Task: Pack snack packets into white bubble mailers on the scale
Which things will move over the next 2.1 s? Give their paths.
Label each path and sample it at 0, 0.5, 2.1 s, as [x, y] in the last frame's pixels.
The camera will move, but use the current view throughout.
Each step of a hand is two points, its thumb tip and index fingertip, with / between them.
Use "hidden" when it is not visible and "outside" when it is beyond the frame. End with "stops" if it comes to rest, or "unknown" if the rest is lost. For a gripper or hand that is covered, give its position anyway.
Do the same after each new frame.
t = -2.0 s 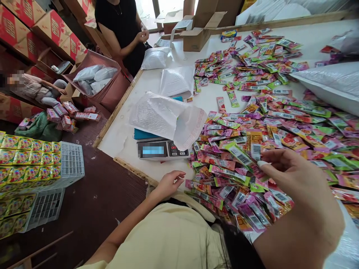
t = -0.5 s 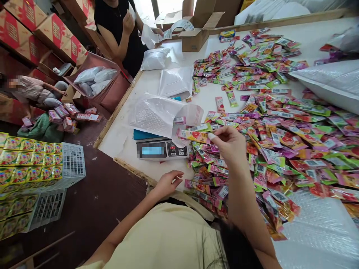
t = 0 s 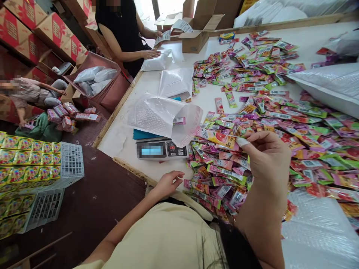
yellow and pink snack packet: [218, 138] [206, 138] hidden
left hand: [182, 181]/[185, 176] [182, 180]/[185, 175] [184, 158]/[179, 161]
right hand: [236, 142]/[248, 141] [226, 136]/[237, 136] [264, 163]/[271, 154]

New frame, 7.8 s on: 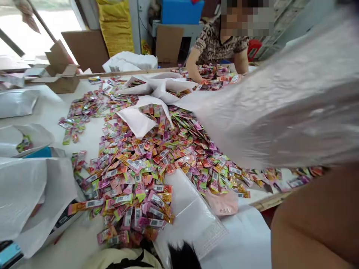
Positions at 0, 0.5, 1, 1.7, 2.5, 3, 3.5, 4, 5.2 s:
white bubble mailer: [36, 202] [36, 202] [36, 202] [20, 194] [16, 199] [12, 207] stops
white bubble mailer: hidden [99, 103] [98, 114] stops

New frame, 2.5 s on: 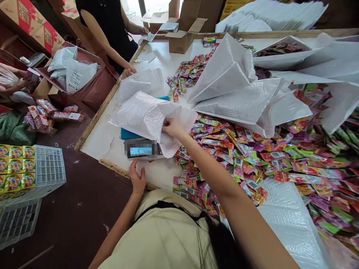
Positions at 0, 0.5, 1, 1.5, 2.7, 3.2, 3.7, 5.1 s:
white bubble mailer: [151, 120] [153, 123] [153, 123] [153, 123] [153, 123] [153, 123] [153, 123] [142, 107]
left hand: [142, 166]/[136, 159] [142, 168]/[130, 162] [141, 169]/[129, 161] [141, 169]/[127, 163] [143, 168]/[129, 162] [135, 168]/[122, 164] [128, 166]/[117, 161] [146, 117]/[141, 125]
right hand: [161, 129]/[161, 128] [236, 150]/[240, 144] [227, 156]/[227, 151] [162, 131]/[161, 128] [157, 131]/[157, 130] [206, 145]/[213, 149] [227, 143]/[228, 142] [152, 99]/[150, 100]

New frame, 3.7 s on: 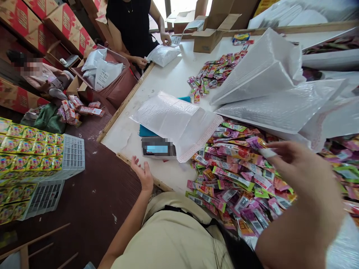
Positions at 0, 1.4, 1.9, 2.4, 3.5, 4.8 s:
white bubble mailer: [175, 123] [162, 107] [153, 62] [168, 70] [173, 73] [173, 73]
white bubble mailer: [263, 71] [263, 71] [263, 71] [251, 66] [162, 108] [163, 110]
left hand: [145, 161]/[134, 156] [168, 115]/[163, 122] [139, 48]/[145, 44] [184, 67]/[184, 67] [144, 119]/[144, 118] [136, 130]/[136, 129]
right hand: [259, 151]/[260, 150] [175, 97]/[172, 99] [273, 125]/[270, 126] [258, 72]/[261, 67] [208, 138]/[198, 131] [169, 117]/[165, 114]

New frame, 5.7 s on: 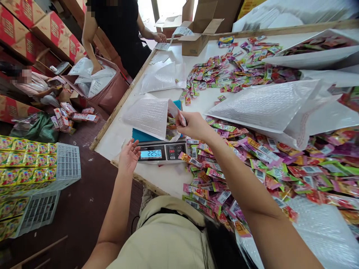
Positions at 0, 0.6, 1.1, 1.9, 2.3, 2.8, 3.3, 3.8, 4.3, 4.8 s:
white bubble mailer: [151, 117] [151, 117] [151, 117] [151, 117] [156, 115] [115, 70] [127, 74] [137, 78] stops
white bubble mailer: [266, 108] [266, 108] [266, 108] [266, 108] [266, 108] [266, 108] [266, 108] [279, 84] [155, 105] [158, 124]
bunch of snack packets: [177, 114] [288, 167] hidden hidden hidden hidden hidden hidden hidden hidden
left hand: [133, 141]/[133, 140] [131, 140]/[131, 139] [131, 140]/[128, 136] [131, 139]/[128, 136] [164, 137]/[158, 134] [94, 42]/[97, 44] unknown
right hand: [181, 128]/[180, 127] [277, 170]/[291, 179] unknown

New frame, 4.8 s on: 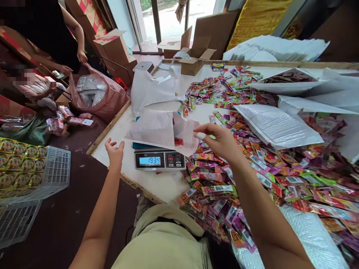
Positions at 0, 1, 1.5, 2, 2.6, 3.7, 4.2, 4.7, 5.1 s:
red snack packet: [178, 141] [178, 141] [185, 143] [186, 141] [179, 141] [229, 179] hidden hidden hidden
left hand: [124, 141]/[111, 138] [130, 144]/[119, 142] [131, 144]/[121, 142] [130, 148]/[120, 146] [130, 152]/[121, 150] stops
right hand: [196, 134]/[193, 133] [190, 139]/[184, 137] [194, 142]/[190, 143] [195, 142]/[192, 143] [177, 140]/[174, 140] [240, 190]/[241, 196] [210, 175]/[210, 177] unknown

